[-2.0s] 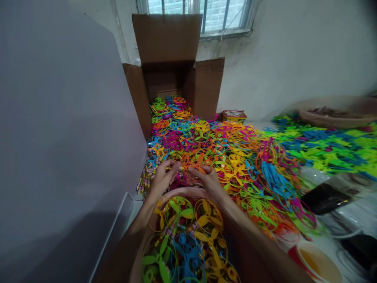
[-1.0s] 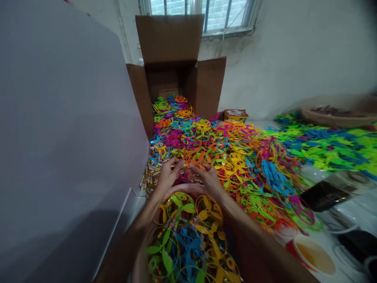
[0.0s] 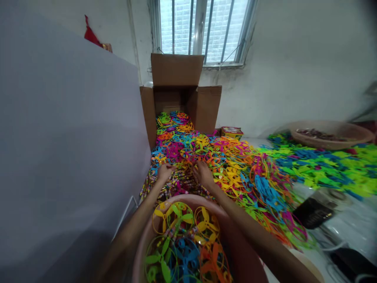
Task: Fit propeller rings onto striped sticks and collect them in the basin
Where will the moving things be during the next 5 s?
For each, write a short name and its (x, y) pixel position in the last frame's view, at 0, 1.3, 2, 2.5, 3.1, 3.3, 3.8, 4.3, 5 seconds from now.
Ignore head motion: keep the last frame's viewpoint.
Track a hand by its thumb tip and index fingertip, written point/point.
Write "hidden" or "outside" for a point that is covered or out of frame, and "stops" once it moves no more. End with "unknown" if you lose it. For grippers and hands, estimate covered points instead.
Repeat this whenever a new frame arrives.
orange propeller ring: (194, 161) (202, 167) (200, 168) (200, 169) (192, 236) stops
striped stick: hidden (186, 172) (187, 174) (187, 175) (172, 246) stops
striped stick: hidden hidden hidden hidden hidden hidden (173, 173) (183, 172) (184, 173)
right hand: (193, 166)/(193, 167) (200, 168)/(201, 168) (198, 170)/(201, 171) (195, 172)/(197, 174) (208, 160)/(201, 167) (196, 181)/(197, 175) (200, 166)/(198, 168) (197, 172)/(200, 171) (196, 174)/(201, 173)

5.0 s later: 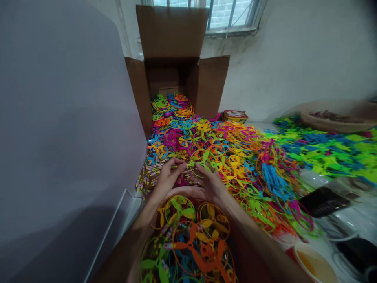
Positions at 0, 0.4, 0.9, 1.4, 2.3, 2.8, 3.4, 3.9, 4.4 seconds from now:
green propeller ring: (202, 161) (203, 163) (203, 164) (200, 165) (200, 163) (203, 161) (201, 165) (202, 160) (189, 279)
left hand: (188, 164)/(184, 166) (188, 163)/(184, 168) (186, 162)/(182, 170) (186, 162)/(184, 171) (187, 161)/(184, 168) (185, 161)/(182, 168) (187, 165)/(183, 170) (188, 164)/(183, 168) (174, 173)/(171, 173)
right hand: (196, 165)/(201, 163) (195, 166)/(202, 164) (194, 166)/(200, 165) (193, 167)/(196, 166) (192, 166)/(198, 166) (196, 163)/(200, 163) (194, 166)/(198, 167) (202, 160)/(200, 163) (181, 175)/(184, 174)

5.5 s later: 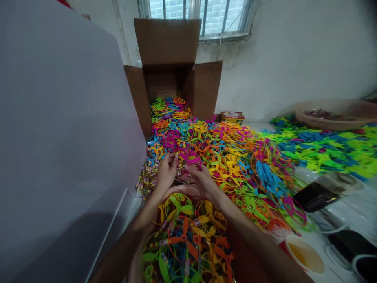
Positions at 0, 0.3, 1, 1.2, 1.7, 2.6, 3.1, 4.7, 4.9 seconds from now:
magenta propeller ring: (192, 160) (200, 159) (204, 158) (203, 159) (202, 159) (203, 159) (203, 159) hidden hidden
striped stick: (175, 158) (181, 162) (188, 168) (187, 168) (187, 168) (187, 167) (186, 167) hidden hidden
left hand: (177, 158)/(178, 159) (183, 162)/(183, 163) (190, 170)/(189, 171) (188, 169)/(188, 169) (188, 171)/(189, 171) (188, 169)/(187, 171) (187, 168)/(186, 170) (175, 168)/(172, 166) (175, 164)/(172, 166)
right hand: (186, 166)/(189, 165) (193, 161)/(196, 160) (197, 159)/(199, 161) (196, 160)/(198, 161) (194, 161)/(197, 162) (196, 160)/(198, 161) (195, 160)/(198, 163) (208, 166)/(205, 168) (205, 154)/(205, 156)

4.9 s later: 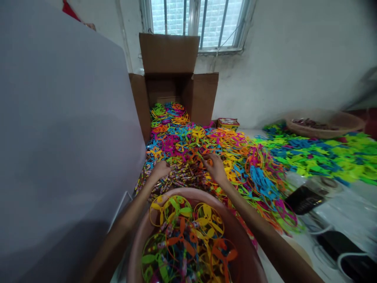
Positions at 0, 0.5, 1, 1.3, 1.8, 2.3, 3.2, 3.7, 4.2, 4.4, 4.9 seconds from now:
green propeller ring: (204, 160) (181, 171) (187, 178) (187, 180) (188, 186) (193, 196) (177, 231) stops
striped stick: (169, 166) (163, 161) (169, 164) (172, 166) (172, 168) (175, 179) hidden hidden hidden hidden hidden
green propeller ring: hidden hidden hidden hidden hidden hidden (214, 163) (199, 161) (194, 173) (192, 178) (191, 181)
striped stick: hidden hidden hidden hidden hidden hidden (164, 171) (177, 162) (176, 164) (171, 162) (177, 167)
left hand: (173, 168)/(171, 169) (171, 159)/(168, 161) (176, 162)/(174, 163) (179, 164)/(176, 165) (180, 168)/(176, 170) (170, 164)/(177, 174) (170, 171)/(167, 170) (184, 159)/(181, 163) (184, 163)/(181, 165) (179, 161)/(175, 164) (182, 164)/(179, 167)
right hand: (203, 158)/(202, 160) (185, 166)/(185, 168) (182, 172)/(184, 171) (182, 173)/(185, 174) (182, 176)/(184, 177) (189, 184)/(185, 183) (210, 173)/(207, 173) (207, 151)/(205, 158) unknown

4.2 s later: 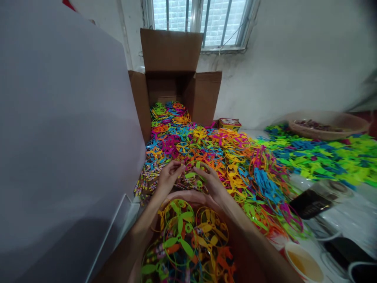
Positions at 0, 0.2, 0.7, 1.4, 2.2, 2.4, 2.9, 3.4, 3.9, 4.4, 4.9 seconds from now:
green propeller ring: (196, 175) (194, 180) (193, 184) (190, 190) (192, 190) (192, 189) (189, 188) (190, 187) (188, 187) (190, 186) (179, 219)
striped stick: (177, 166) (172, 163) (179, 169) (175, 171) (180, 174) (180, 172) (177, 170) (179, 171) (178, 170) (181, 169) hidden
left hand: (186, 165)/(183, 166) (181, 162)/(176, 165) (184, 166)/(180, 168) (183, 169)/(177, 175) (186, 169)/(182, 174) (187, 168)/(182, 173) (178, 161)/(174, 169) (181, 163)/(177, 172) (184, 165)/(180, 174) (186, 163)/(182, 173) unknown

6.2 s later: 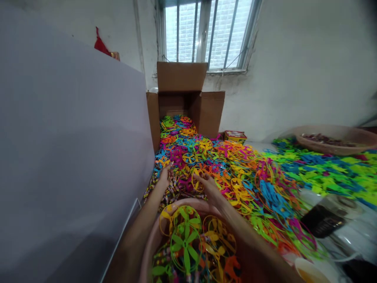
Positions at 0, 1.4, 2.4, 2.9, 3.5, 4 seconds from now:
yellow propeller ring: (199, 179) (201, 188) (196, 188) (197, 189) (198, 187) (213, 251)
striped stick: (170, 166) (191, 170) (188, 172) (189, 172) (189, 172) hidden
left hand: (173, 159)/(175, 166) (193, 160)/(191, 169) (190, 161)/(187, 170) (190, 162)/(190, 173) (188, 162)/(189, 172) (188, 169)/(186, 175)
right hand: (195, 173)/(198, 177) (197, 178)/(199, 180) (193, 179)/(193, 182) (193, 181)/(194, 184) (194, 178)/(196, 181) (197, 173)/(204, 163)

